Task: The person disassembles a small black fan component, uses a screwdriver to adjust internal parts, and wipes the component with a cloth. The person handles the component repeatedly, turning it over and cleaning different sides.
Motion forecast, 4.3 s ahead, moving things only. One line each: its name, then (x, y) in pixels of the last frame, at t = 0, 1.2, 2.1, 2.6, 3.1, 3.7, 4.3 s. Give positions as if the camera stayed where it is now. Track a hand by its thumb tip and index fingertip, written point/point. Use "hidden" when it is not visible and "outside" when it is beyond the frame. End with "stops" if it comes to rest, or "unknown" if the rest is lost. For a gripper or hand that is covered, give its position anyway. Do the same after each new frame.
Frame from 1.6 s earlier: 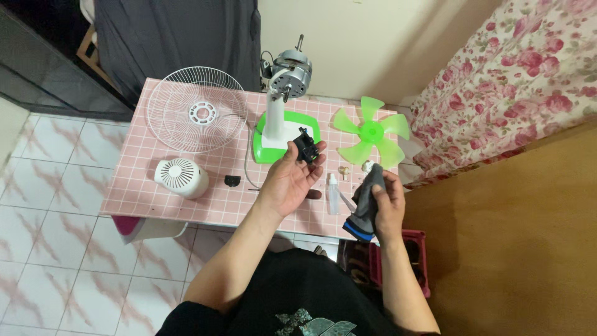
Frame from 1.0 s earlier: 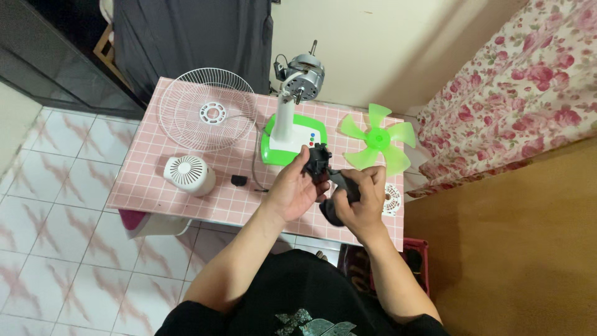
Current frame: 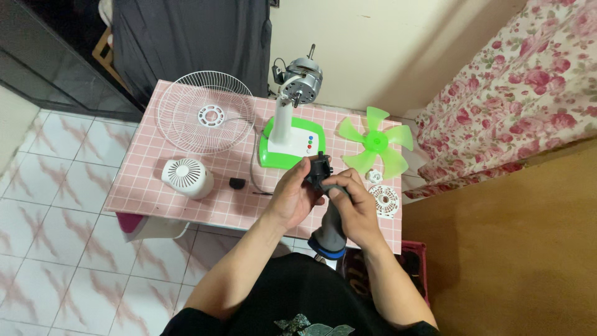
gray cloth with blue trim: (331, 227) (331, 220) (353, 208) (354, 191) (350, 193) (346, 213) (362, 180)
left hand: (301, 159)/(324, 159) (316, 163)/(335, 162) (309, 157)/(329, 164) (307, 154)/(324, 166) (311, 159)/(327, 168) (311, 157)/(327, 165) (340, 189)/(328, 166)
right hand: (333, 192)/(326, 183) (339, 197)/(336, 189) (359, 187)/(362, 173) (344, 193)/(337, 178) (339, 195)/(334, 180) (342, 196)/(336, 185) (362, 183)/(358, 171)

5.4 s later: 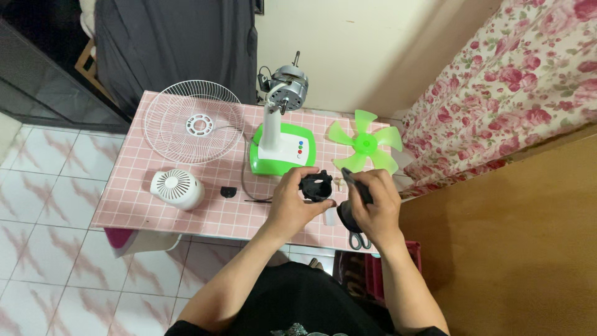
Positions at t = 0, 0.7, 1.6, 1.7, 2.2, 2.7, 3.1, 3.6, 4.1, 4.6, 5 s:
gray cloth with blue trim: (352, 205) (329, 189) (354, 210) (351, 211) (351, 219) (331, 178) (322, 216) hidden hidden hidden (336, 201)
left hand: (333, 204)/(316, 170) (327, 200)/(320, 173) (325, 201)/(314, 167) (326, 197)/(311, 158) (301, 181)/(315, 162) (298, 171)/(320, 165) (302, 173)/(321, 166) (301, 171)/(322, 164) (298, 170)/(320, 162) (298, 171)/(320, 165) (307, 173)/(327, 166)
right hand: (351, 182)/(354, 176) (338, 190)/(331, 175) (355, 181)/(351, 170) (355, 180)/(353, 171) (353, 190)/(349, 184) (331, 189)/(329, 176) (326, 195)/(322, 183) (339, 194)/(328, 181) (343, 186)/(336, 175) (342, 189)/(333, 178) (339, 185)/(336, 173)

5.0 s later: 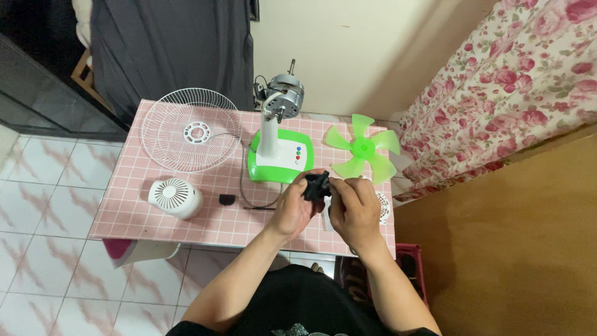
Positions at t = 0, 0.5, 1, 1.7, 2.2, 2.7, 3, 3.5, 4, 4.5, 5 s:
black plastic fan gearbox housing: (316, 186) (316, 182) (317, 185) (315, 186) (314, 188) (313, 197) (321, 205) (313, 207) (298, 203) (304, 187) (321, 187)
gray cloth with blue trim: (332, 207) (328, 220) (332, 215) (341, 212) (338, 218) (351, 206) (342, 216) (342, 221) (334, 241) (343, 233) (333, 244)
left hand: (303, 179)/(322, 172) (304, 185)/(316, 167) (307, 187)/(321, 167) (299, 175)/(325, 172) (300, 175)/(328, 173) (298, 187)/(313, 183) (308, 198)/(320, 192) (300, 204)/(312, 193) (284, 199)/(295, 189) (303, 197)/(290, 173) (321, 203)/(309, 171)
right hand: (335, 191)/(332, 180) (333, 194)/(329, 184) (345, 190)/(336, 178) (348, 185)/(343, 178) (345, 190)/(336, 181) (353, 189)/(344, 182) (346, 200)/(331, 190) (344, 204)/(329, 193) (339, 218)/(324, 207) (351, 203)/(344, 193) (334, 213)/(329, 203)

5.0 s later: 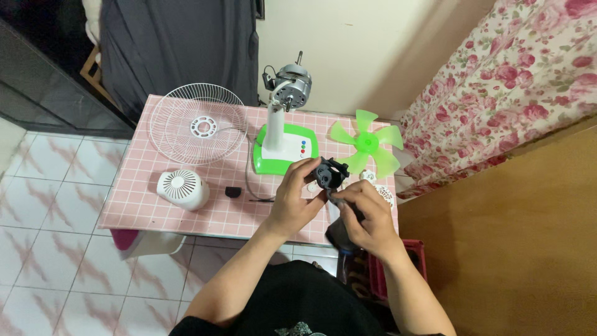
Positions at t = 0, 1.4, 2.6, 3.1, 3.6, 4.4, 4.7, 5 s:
black plastic fan gearbox housing: (330, 175) (325, 164) (319, 160) (314, 157) (321, 165) (312, 160) (319, 163) (315, 168)
gray cloth with blue trim: (342, 230) (343, 212) (329, 180) (335, 221) (345, 183) (338, 216) (322, 204) (325, 189)
left hand: (330, 191)/(319, 158) (317, 174)/(317, 159) (319, 172)/(311, 153) (302, 163)/(310, 153) (308, 170)/(311, 158) (294, 163)/(313, 154) stops
right hand: (343, 200)/(338, 190) (352, 189)/(348, 180) (330, 189)/(327, 176) (337, 198)/(339, 183) (336, 186)/(326, 174) (349, 188)/(351, 184) (326, 190)/(327, 178) (331, 197)/(325, 183)

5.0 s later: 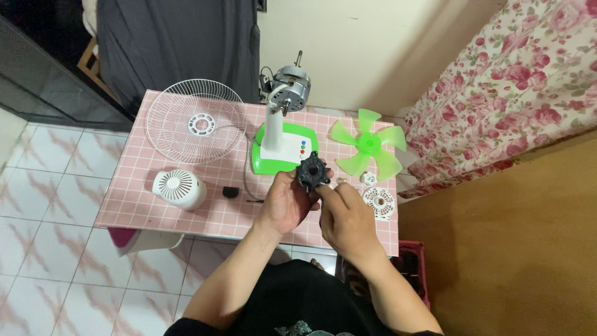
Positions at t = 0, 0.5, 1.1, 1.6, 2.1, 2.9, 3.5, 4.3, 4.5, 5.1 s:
black plastic fan gearbox housing: (312, 172) (305, 163) (314, 169) (319, 173) (308, 163) (321, 175) (321, 177) (299, 180) (303, 182) (319, 175)
gray cloth with blue trim: (322, 194) (323, 229) (329, 207) (332, 206) (326, 217) (336, 209) (331, 205) (330, 214) (341, 198) (333, 205)
left hand: (294, 168)/(320, 163) (286, 161)/(318, 155) (295, 164)/(321, 159) (303, 182)/(320, 161) (288, 165)/(319, 160) (303, 182)/(318, 162) (307, 191)/(318, 162) (291, 193)/(312, 169) (289, 187)/(315, 173) (298, 181)/(312, 156)
right hand: (328, 202)/(322, 188) (336, 199)/(337, 192) (325, 187)/(329, 179) (331, 185)/(337, 179) (338, 189)/(345, 182) (334, 185)/(338, 181) (337, 187)/(341, 178) (340, 192)/(344, 182) (347, 189)/(350, 181) (339, 187)/(339, 181)

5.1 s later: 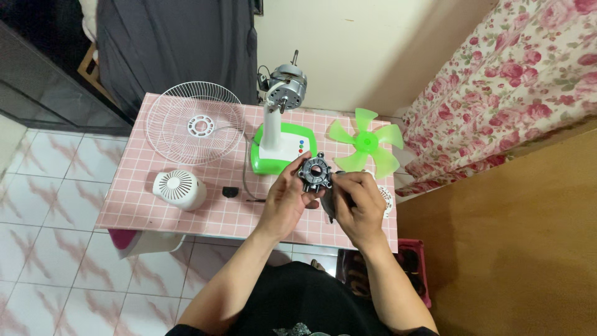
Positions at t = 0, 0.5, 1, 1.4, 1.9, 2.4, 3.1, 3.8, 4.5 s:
gray cloth with blue trim: (329, 202) (338, 201) (334, 196) (330, 198) (328, 196) (325, 204) (331, 205) (325, 208) (327, 221)
left hand: (295, 178)/(309, 154) (298, 173)/(307, 160) (306, 177)/(306, 158) (299, 175)/(307, 162) (295, 171)/(311, 165) (300, 175)/(311, 162) (304, 179)/(319, 165) (310, 183)/(313, 161) (309, 185)/(313, 161)
right hand: (335, 183)/(335, 177) (343, 183)/(347, 175) (340, 181)/(338, 174) (340, 178)/(339, 172) (340, 181)/(342, 175) (338, 185)/(340, 178) (338, 189)/(338, 183) (332, 193)/(330, 184) (329, 203)/(325, 196)

